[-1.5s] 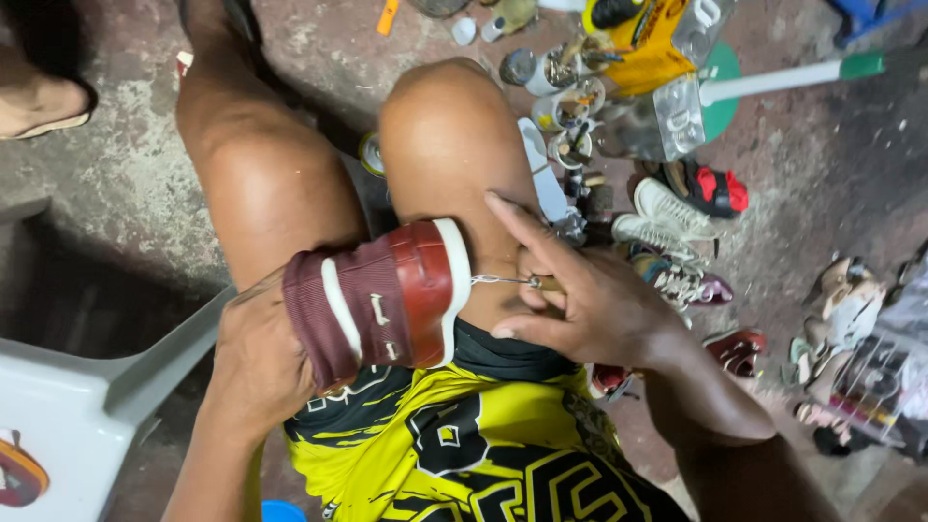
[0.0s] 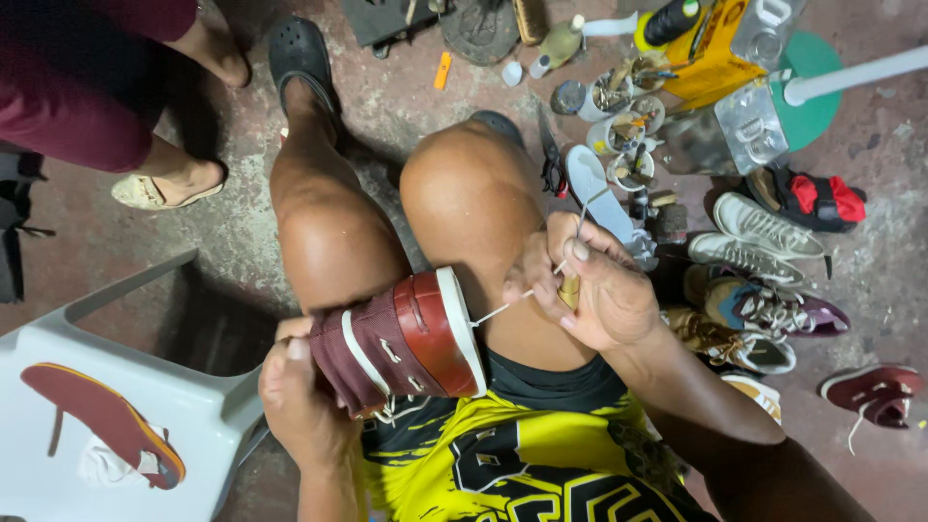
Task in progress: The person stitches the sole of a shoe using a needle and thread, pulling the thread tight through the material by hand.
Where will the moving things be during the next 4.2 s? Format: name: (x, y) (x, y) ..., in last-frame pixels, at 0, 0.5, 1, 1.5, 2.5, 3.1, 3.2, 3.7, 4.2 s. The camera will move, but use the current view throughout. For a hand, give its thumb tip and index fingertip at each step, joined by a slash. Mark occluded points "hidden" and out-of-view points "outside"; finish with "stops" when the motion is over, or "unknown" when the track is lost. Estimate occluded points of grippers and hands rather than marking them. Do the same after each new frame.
maroon boat shoe with white sole: (394, 342) (401, 339) (403, 344) (413, 360) (373, 327) (353, 343) (353, 344) (374, 334) (391, 330)
wooden-handled stitching awl: (571, 264) (561, 244) (507, 265) (514, 245) (627, 261) hidden hidden hidden hidden
white stitching thread: (500, 309) (491, 309) (464, 322) (468, 326) (507, 269) (541, 285) stops
left hand: (293, 341)/(329, 349) (358, 350)/(357, 343) (361, 353)/(346, 366) (340, 363)/(323, 406) (328, 333)/(339, 293) (287, 362)/(310, 303) (288, 363)/(312, 304) (324, 364)/(330, 300) (445, 374)/(421, 326)
right hand: (577, 250)/(575, 269) (566, 255)/(561, 278) (506, 291)/(507, 309) (496, 262)/(511, 283) (642, 226)/(606, 225) (435, 376)/(385, 368) (423, 379)/(375, 371) (466, 377)/(415, 360) (514, 343)/(476, 334)

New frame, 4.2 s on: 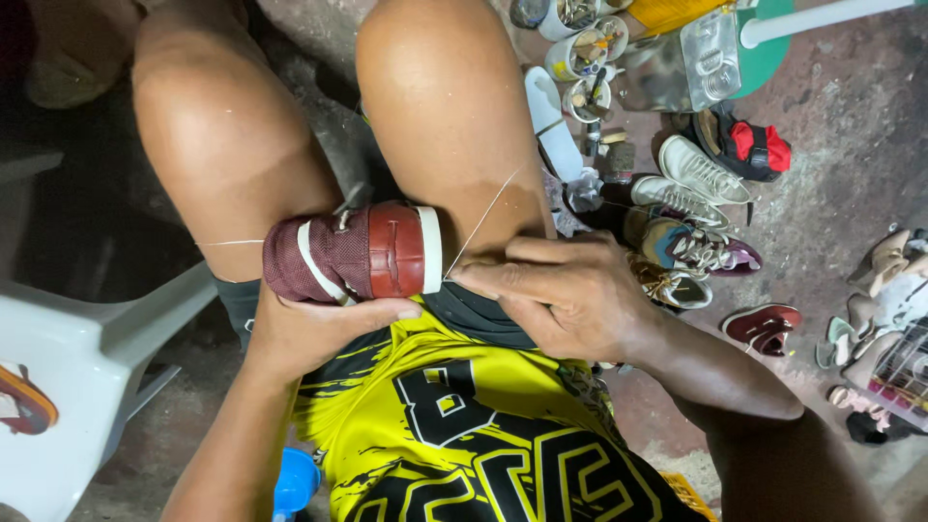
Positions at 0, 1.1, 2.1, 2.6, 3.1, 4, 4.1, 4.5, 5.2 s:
maroon boat shoe with white sole: (352, 255) (364, 258) (352, 246) (390, 266) (550, 280) (590, 257) (598, 256) (597, 260) (572, 278)
white stitching thread: (483, 218) (483, 218) (483, 218) (483, 218) (483, 218) (361, 269) (368, 258) (374, 271) (325, 271)
left hand: (414, 313)/(390, 256) (430, 307)/(404, 260) (416, 295)/(390, 242) (400, 342)/(374, 280) (353, 368)/(321, 344) (635, 355)/(658, 270) (632, 358)/(671, 265) (649, 351)/(645, 301) (441, 436)/(445, 388)
right hand: (501, 286)/(462, 270) (489, 292)/(457, 273) (430, 263)/(418, 257) (474, 246)/(468, 238) (640, 207)/(648, 214) (663, 204)/(664, 210) stops

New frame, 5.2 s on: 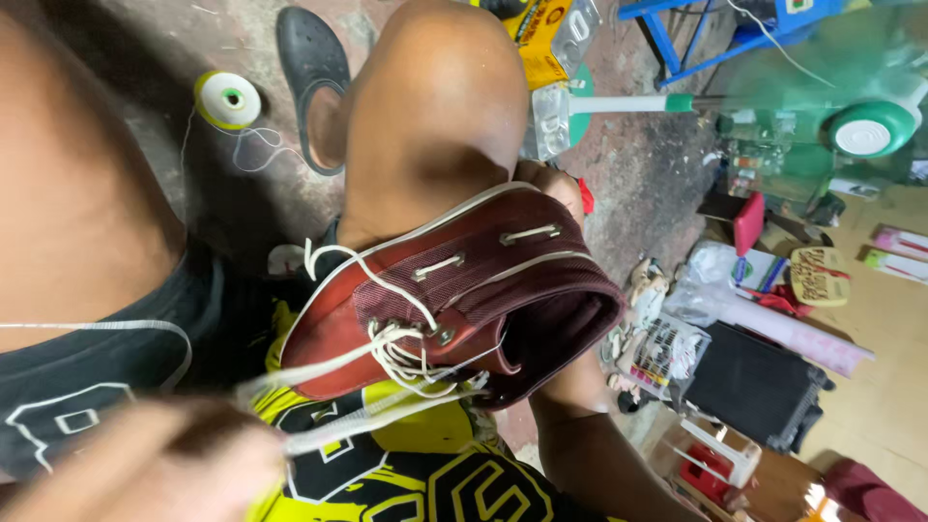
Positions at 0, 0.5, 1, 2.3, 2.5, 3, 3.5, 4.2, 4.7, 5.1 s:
maroon boat shoe with white sole: (457, 297) (425, 283) (415, 300) (335, 288) (317, 297) (291, 310) (275, 326) (259, 327) (260, 326) (261, 319)
wooden-handled stitching awl: hidden hidden (474, 365) hidden hidden (482, 271) hidden hidden hidden hidden
white stitching thread: (160, 328) (218, 270) (78, 341) (158, 303) (216, 404) (349, 296) (428, 232) (429, 214) (433, 213) (441, 198)
left hand: (345, 511)/(348, 453) (462, 395)/(487, 314) (433, 455)/(397, 454) (268, 412)/(256, 400) (120, 433)/(161, 438) (271, 353)/(279, 328) (291, 353)/(276, 291) (264, 342)/(272, 297) (272, 333)/(258, 279) (260, 328)/(255, 281)
right hand: (541, 225)/(535, 226) (538, 228)/(529, 226) (513, 214)/(515, 217) (447, 244)/(452, 232) (443, 253)/(438, 236) (436, 297)/(434, 285) (426, 304)/(423, 298) (420, 297)/(413, 294) (425, 325)/(446, 301) (401, 325)/(440, 278)

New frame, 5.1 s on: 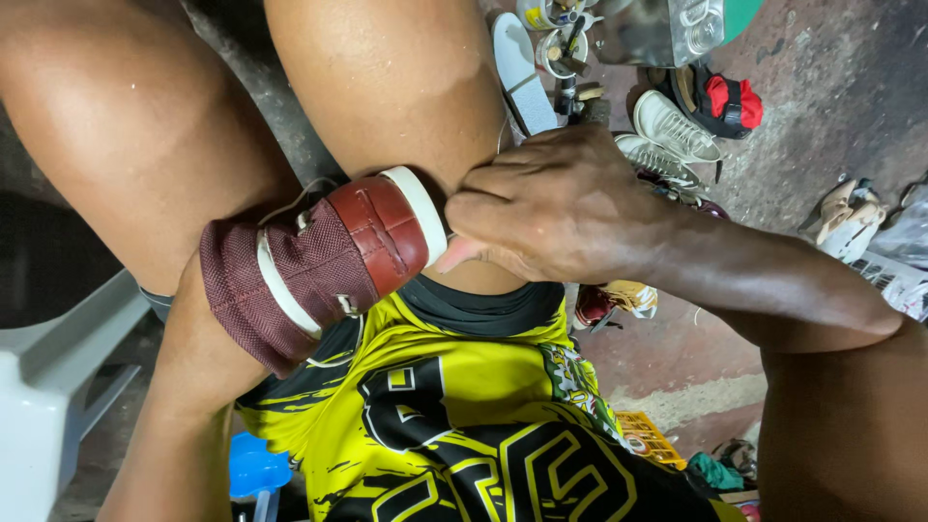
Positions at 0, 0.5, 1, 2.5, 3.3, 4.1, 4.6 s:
maroon boat shoe with white sole: (322, 264) (322, 252) (318, 257) (268, 286) (230, 291) (189, 297) (193, 285)
wooden-handled stitching awl: hidden hidden (608, 176) (476, 235) hidden (494, 219) (472, 193)
white stitching thread: (502, 133) (493, 170) (485, 205) (475, 185) (466, 210) (429, 253) (463, 253)
left hand: (321, 272)/(314, 230) (308, 260)/(305, 225) (246, 309)/(254, 281) (489, 259)/(473, 221) (443, 228)/(450, 207) (403, 270)/(414, 224) (436, 251)/(428, 224)
right hand: (447, 273)/(486, 224) (450, 257)/(514, 206) (532, 183)/(614, 171) (486, 233)/(530, 219) (467, 246)/(520, 241) (446, 247)/(450, 244) (455, 227)/(445, 240)

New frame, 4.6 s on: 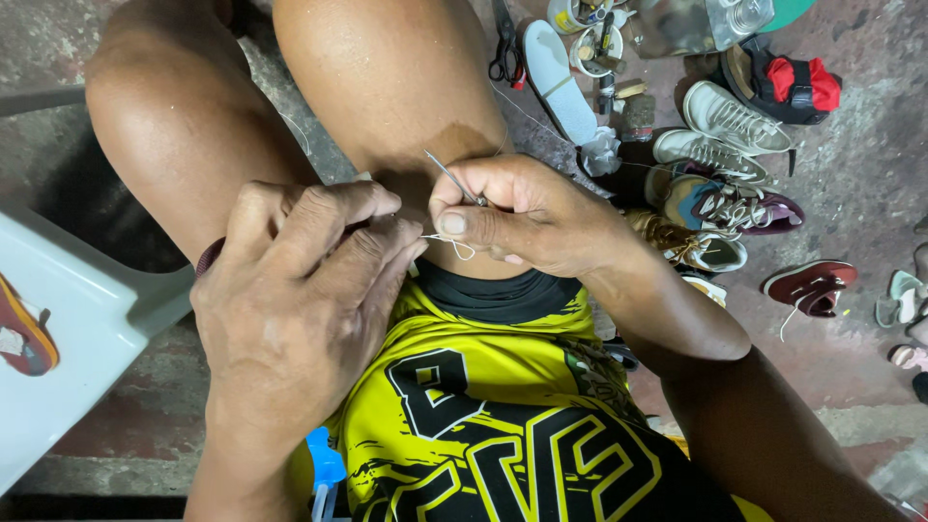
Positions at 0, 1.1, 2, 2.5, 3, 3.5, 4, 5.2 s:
maroon boat shoe with white sole: (212, 258) (280, 268) (285, 260) (329, 277) (352, 257) (336, 264) (340, 250) (349, 266)
wooden-handled stitching awl: (470, 191) hidden hidden (496, 248) (477, 226) (473, 230) (482, 226) (468, 229)
white stitching thread: (452, 244) hidden (462, 212) (456, 246) (457, 237) (255, 317) (194, 280) (451, 226)
left hand: (419, 239)/(406, 213) (459, 298)/(427, 168) (475, 284)/(421, 141) (209, 319)/(228, 315) (288, 297)/(290, 293) (285, 301)/(243, 329) (151, 293)/(141, 339) (325, 306)/(328, 286)
right hand: (451, 222)/(448, 236) (433, 279)/(434, 266) (594, 208)/(582, 171) (462, 291)/(435, 186) (424, 279)/(396, 185) (412, 281)/(388, 183) (413, 277)/(397, 179) (421, 288)/(388, 191)

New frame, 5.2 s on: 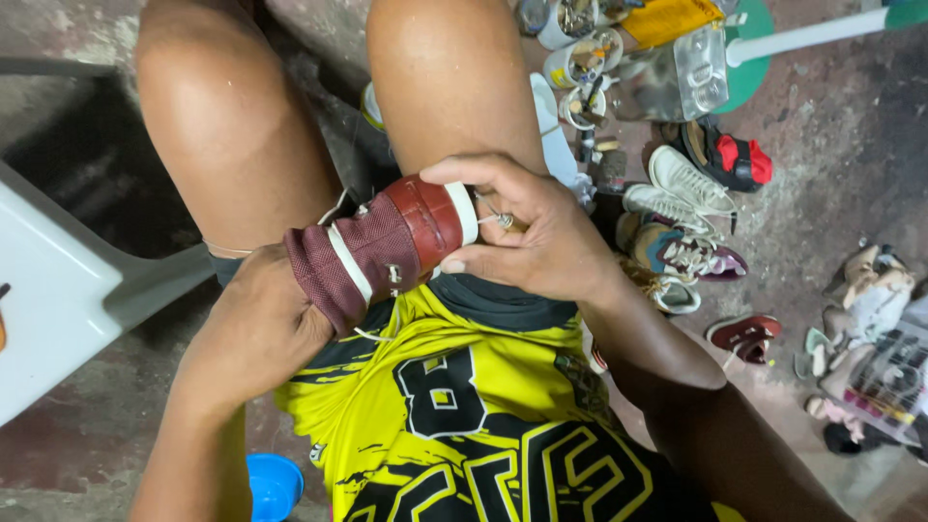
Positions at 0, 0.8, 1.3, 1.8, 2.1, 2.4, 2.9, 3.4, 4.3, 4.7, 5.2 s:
maroon boat shoe with white sole: (383, 249) (324, 260) (324, 274) (326, 252) (322, 249) (347, 243) (341, 265) (364, 287) (296, 264) (317, 280) (312, 276)
wooden-handled stitching awl: (505, 222) (474, 228) (518, 223) (523, 208) (547, 194) (585, 166) (531, 159) (506, 151) (612, 211) (497, 259) (313, 337)
white stitching thread: (486, 219) (468, 220) (484, 222) (490, 206) (486, 212) (545, 183) (476, 230) (451, 230) (489, 189) (533, 219) (533, 219)
left hand: (352, 287)/(355, 269) (312, 256)/(300, 228) (297, 263)/(275, 226) (280, 280)/(273, 221) (279, 261)/(287, 235) (328, 278)/(334, 255) (327, 279)/(316, 272) (348, 307)/(342, 296) (204, 294)/(224, 235) (191, 320)/(221, 243) (219, 321)/(235, 240)
right hand: (452, 275)/(433, 180) (460, 254)/(464, 236) (484, 237)/(485, 235) (490, 227)/(492, 227) (516, 211)/(515, 219) (589, 172)/(562, 201) (527, 198)/(520, 232) (471, 181)/(480, 210) (635, 161)/(587, 152) (465, 304)/(415, 286) (387, 340)/(325, 321)

